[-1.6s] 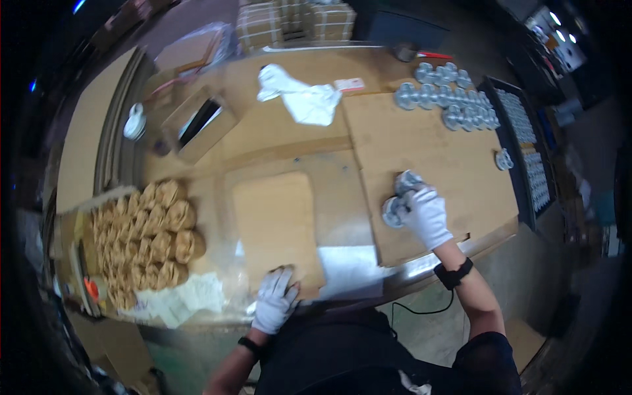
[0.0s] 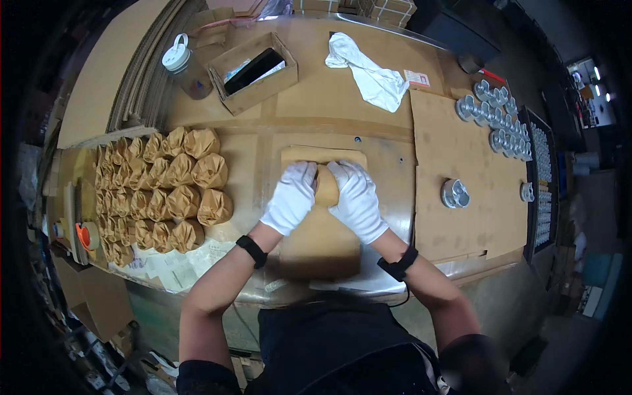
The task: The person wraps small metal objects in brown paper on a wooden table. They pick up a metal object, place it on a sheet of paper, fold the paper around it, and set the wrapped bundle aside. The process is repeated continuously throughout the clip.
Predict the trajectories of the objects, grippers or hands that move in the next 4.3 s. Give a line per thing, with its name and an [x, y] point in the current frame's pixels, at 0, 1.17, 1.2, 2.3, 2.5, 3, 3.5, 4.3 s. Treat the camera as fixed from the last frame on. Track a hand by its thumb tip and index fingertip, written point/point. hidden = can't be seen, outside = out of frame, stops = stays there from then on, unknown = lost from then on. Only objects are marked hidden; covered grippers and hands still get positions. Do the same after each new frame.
metal piston: [455, 194] [455, 194] [455, 194] [402, 215] [343, 242] [325, 244] [327, 239] [359, 236]
brown wrapping paper: [326, 185] [185, 271] [174, 271] [136, 253] stops
left hand: [316, 182]/[313, 164] [181, 273]/[184, 266] [168, 274]/[172, 268] [322, 275]/[323, 268] [323, 274]/[322, 266] [315, 278]/[318, 271] [315, 279]/[320, 269] [320, 274]/[321, 265]
right hand: [331, 201]/[331, 165] [340, 235]/[331, 230] [342, 234]/[335, 229] [395, 220]/[399, 213] [343, 239]/[342, 235] [328, 237]/[323, 239] [325, 230]/[322, 235] [361, 229]/[357, 230]

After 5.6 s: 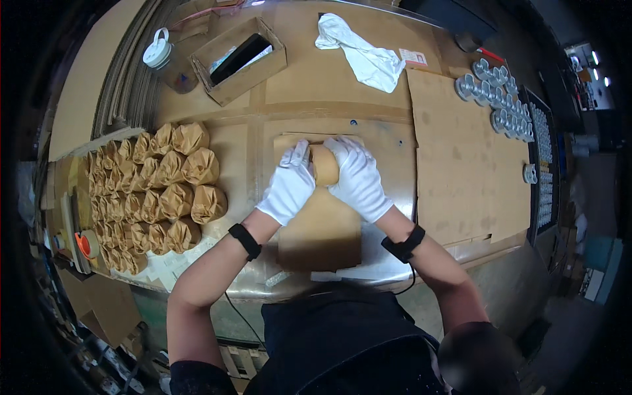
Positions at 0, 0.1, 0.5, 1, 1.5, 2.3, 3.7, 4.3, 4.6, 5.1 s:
metal piston: [465, 87] [465, 87] [465, 87] [465, 87] [489, 99] [437, 200] hidden hidden hidden hidden
metal piston: [482, 93] [482, 93] [482, 93] [482, 93] [477, 123] [460, 188] stops
brown wrapping paper: [323, 165] [326, 166] [337, 169] [311, 175] [212, 265] [150, 270] stops
brown wrapping paper: hidden hidden [320, 201] [320, 201] [320, 201] [320, 201] [327, 183] [329, 173] [328, 175] [277, 205]
left hand: [307, 171]/[308, 148] [309, 169]/[307, 147] [326, 170]/[314, 149] [296, 183]/[292, 162] [204, 269]/[212, 261] [323, 263]/[330, 252] [325, 193]/[313, 166] [325, 177]/[311, 154] [315, 177]/[306, 157] [281, 204]/[273, 187]
right hand: [330, 176]/[331, 141] [332, 180]/[333, 144] [349, 176]/[347, 152] [348, 191]/[339, 180] [490, 98]/[491, 93] [451, 194]/[462, 190] [340, 201]/[334, 154] [325, 193]/[329, 156] [336, 181]/[339, 169] [305, 230]/[292, 216]

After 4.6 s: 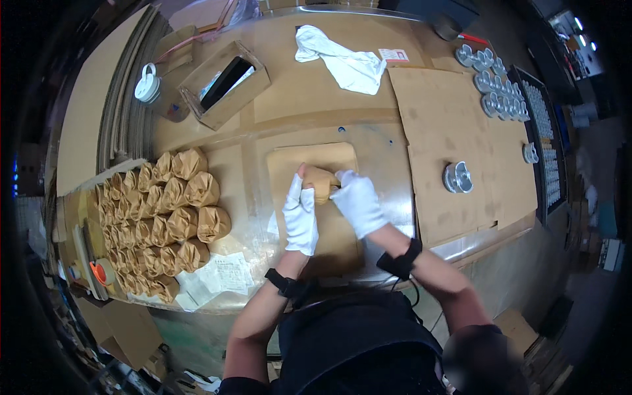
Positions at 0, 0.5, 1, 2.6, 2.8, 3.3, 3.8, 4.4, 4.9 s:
brown wrapping paper: [319, 184] [270, 218] [182, 285] [177, 290] [177, 290] [177, 290] [177, 290] [177, 290] hidden
brown wrapping paper: [316, 212] [316, 212] [316, 212] [321, 217] [307, 182] [313, 184] [288, 199] [202, 283] [202, 283]
left hand: [309, 187]/[299, 168] [281, 216]/[271, 201] [194, 292]/[175, 290] [327, 224]/[314, 194] [311, 189]/[293, 164] [312, 184]/[303, 170] [293, 201]/[283, 185] [202, 298]/[184, 291] [315, 275]/[325, 261]
right hand: [332, 188]/[333, 176] [305, 238]/[291, 227] [382, 207]/[380, 201] [335, 222]/[322, 184] [321, 195]/[313, 156] [321, 197]/[316, 168] [303, 222]/[297, 195] [379, 207]/[374, 201] [505, 119]/[506, 118]

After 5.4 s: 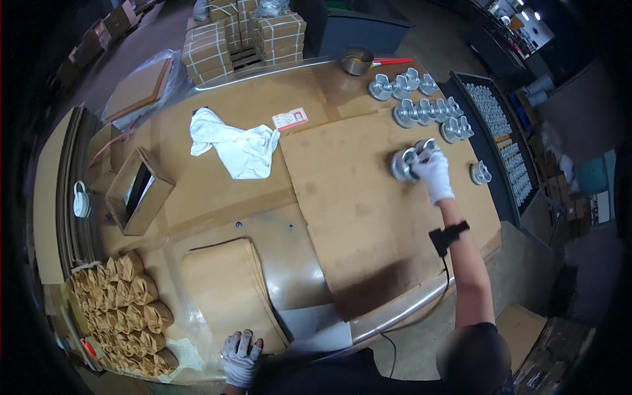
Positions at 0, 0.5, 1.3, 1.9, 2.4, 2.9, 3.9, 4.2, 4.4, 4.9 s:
metal piston: [404, 165] [371, 244] hidden hidden hidden hidden hidden hidden hidden hidden
metal piston: [427, 153] [390, 219] [390, 219] [390, 219] [390, 219] [390, 219] [396, 215] [303, 279] [248, 324] hidden
brown wrapping paper: [232, 298] [232, 298] [232, 306] [221, 281] [229, 278] [206, 303] [171, 343] stops
brown wrapping paper: hidden hidden hidden hidden [185, 323] [185, 323] [185, 323] [185, 323] [195, 338] [191, 336]
left hand: [258, 349]/[261, 341] [270, 348]/[267, 346] [232, 304]/[225, 292] [221, 284]/[208, 266] [231, 274]/[219, 261] [216, 306]/[207, 289] [266, 346]/[265, 339] [264, 351]/[261, 343] [263, 353]/[262, 346] [222, 303]/[218, 298]
right hand: [415, 157]/[417, 157] [375, 246]/[386, 242] [246, 324]/[230, 301] [238, 286]/[215, 260] [253, 285]/[223, 266] [225, 314]/[217, 304] [397, 219]/[405, 210] [305, 283]/[312, 274] [249, 321]/[253, 313] [236, 320]/[226, 297]

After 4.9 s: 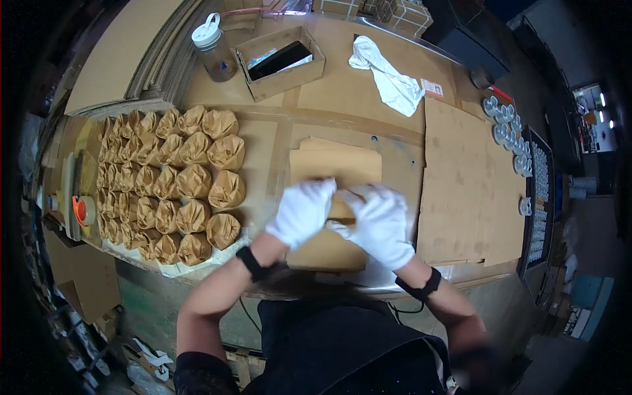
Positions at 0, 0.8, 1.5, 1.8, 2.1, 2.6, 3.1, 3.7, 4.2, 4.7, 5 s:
metal piston: [501, 133] [501, 133] [501, 133] [501, 133] [501, 133] [501, 133] [501, 133] [497, 141] [454, 203] [382, 227] [341, 235]
metal piston: [511, 139] [511, 139] [511, 139] [511, 139] [511, 139] [511, 139] [511, 139] [511, 145] [470, 189] stops
brown wrapping paper: [340, 207] [344, 173] [337, 177] [281, 177] [143, 145] [132, 125] hidden hidden hidden [108, 129] [108, 129]
brown wrapping paper: hidden hidden [335, 199] [335, 199] [335, 199] [335, 199] [335, 199] [335, 199] [335, 199] [334, 212] [339, 207]
left hand: [329, 200]/[327, 194] [320, 182]/[325, 166] [323, 185]/[311, 163] [281, 176]/[277, 163] [132, 145]/[139, 146] [129, 131]/[127, 123] [323, 262]/[331, 251] [311, 280]/[319, 256] [315, 276]/[324, 258] [319, 276]/[323, 268] [328, 251]/[332, 237]
right hand: [337, 223]/[347, 194] [337, 191]/[345, 156] [345, 192]/[346, 180] [308, 202]/[305, 184] [353, 193]/[346, 182] [354, 202]/[346, 185] [473, 171]/[472, 177] [502, 140]/[504, 144] [460, 200]/[466, 194] [377, 230]/[372, 224] [338, 236]/[346, 228]

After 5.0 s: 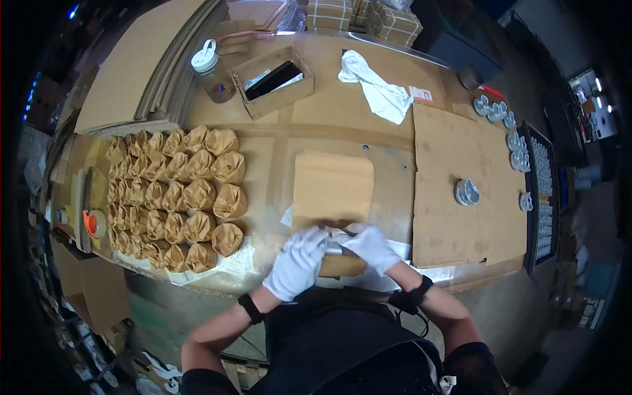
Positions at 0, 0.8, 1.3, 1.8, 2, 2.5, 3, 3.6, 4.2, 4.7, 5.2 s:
metal piston: [467, 192] [467, 192] [467, 192] [467, 192] [467, 192] [467, 192] [463, 191] [365, 227] hidden hidden hidden
brown wrapping paper: [331, 212] [335, 187] [343, 190] [310, 192] [235, 173] [129, 157] stops
brown wrapping paper: hidden hidden [328, 206] [328, 206] [328, 206] [328, 206] [328, 206] [329, 216] [338, 204] [334, 186] [341, 187]
left hand: [323, 255]/[326, 242] [324, 196]/[319, 179] [339, 195]/[326, 174] [305, 201]/[301, 185] [233, 178]/[231, 167] [132, 160]/[127, 159] [321, 271]/[326, 260] [321, 281]/[325, 274] [342, 208]/[335, 183] [321, 196]/[318, 176] [329, 188]/[322, 170]
right hand: [334, 241]/[342, 234] [341, 198]/[342, 169] [353, 200]/[348, 176] [314, 217]/[309, 199] [332, 207]/[325, 197] [366, 215]/[361, 206] [454, 204]/[470, 191] [367, 231]/[364, 229] [337, 230]/[342, 189] [334, 203]/[338, 168] [350, 195]/[348, 174]

